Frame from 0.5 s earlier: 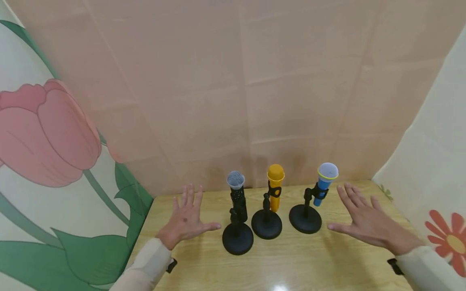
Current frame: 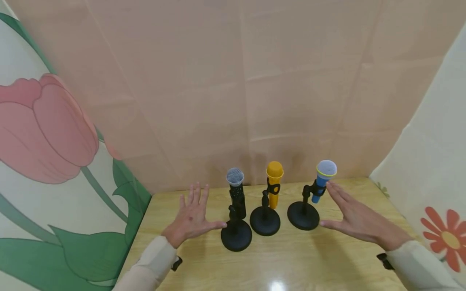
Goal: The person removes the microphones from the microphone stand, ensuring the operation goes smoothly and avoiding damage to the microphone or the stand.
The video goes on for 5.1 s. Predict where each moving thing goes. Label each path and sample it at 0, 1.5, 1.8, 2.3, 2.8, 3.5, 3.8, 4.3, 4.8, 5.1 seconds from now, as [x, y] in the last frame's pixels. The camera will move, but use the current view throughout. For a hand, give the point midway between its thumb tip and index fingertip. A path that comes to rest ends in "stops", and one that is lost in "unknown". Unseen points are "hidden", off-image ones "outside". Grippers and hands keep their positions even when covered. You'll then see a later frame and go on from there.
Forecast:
black microphone with silver mesh head: [237, 194] [237, 194] [237, 194] [237, 194] [239, 196] [246, 201] stops
left hand: [225, 203] [241, 197] [243, 198] [244, 200] [244, 202] [248, 208] stops
right hand: [332, 202] [306, 198] [303, 198] [297, 196] [294, 196] [288, 196] [283, 198] [276, 198] [270, 197] [265, 197]

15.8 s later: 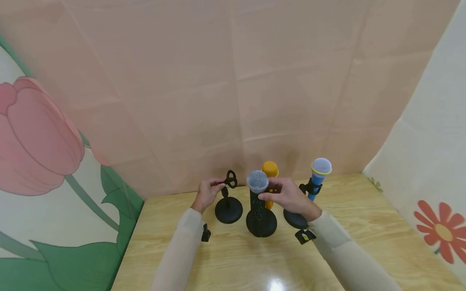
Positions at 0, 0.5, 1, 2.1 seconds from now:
black microphone with silver mesh head: [258, 204] [256, 210] [253, 219] [247, 231]
black round-base microphone stand: [226, 198] [225, 194] [225, 189] [224, 185]
left hand: [234, 183] [233, 178] [232, 175] [230, 171]
right hand: [266, 191] [264, 198] [259, 203] [252, 213]

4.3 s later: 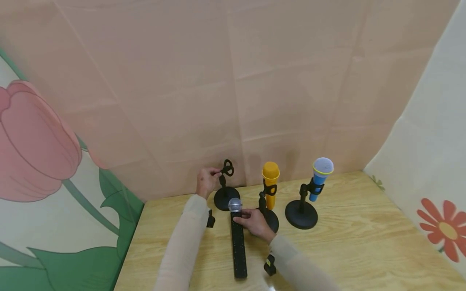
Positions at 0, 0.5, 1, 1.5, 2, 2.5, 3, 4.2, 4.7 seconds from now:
left hand: [230, 172] [230, 172] [230, 172] [230, 172] [229, 173] [230, 173] [230, 172] [251, 185] [267, 193]
right hand: [244, 216] [242, 219] [243, 222] [241, 223] [241, 222] [241, 224] [245, 223] [261, 212] [281, 204]

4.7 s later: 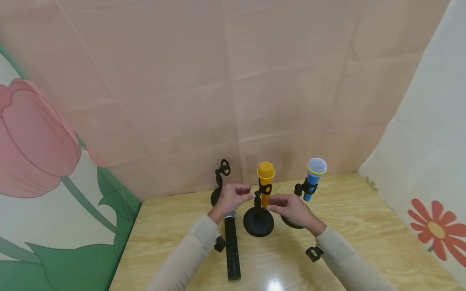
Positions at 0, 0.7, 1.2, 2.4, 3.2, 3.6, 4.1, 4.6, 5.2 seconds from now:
right hand: [276, 203] [286, 188] [283, 185] [276, 183] [274, 182] [275, 183] [274, 181] [274, 179] [274, 177]

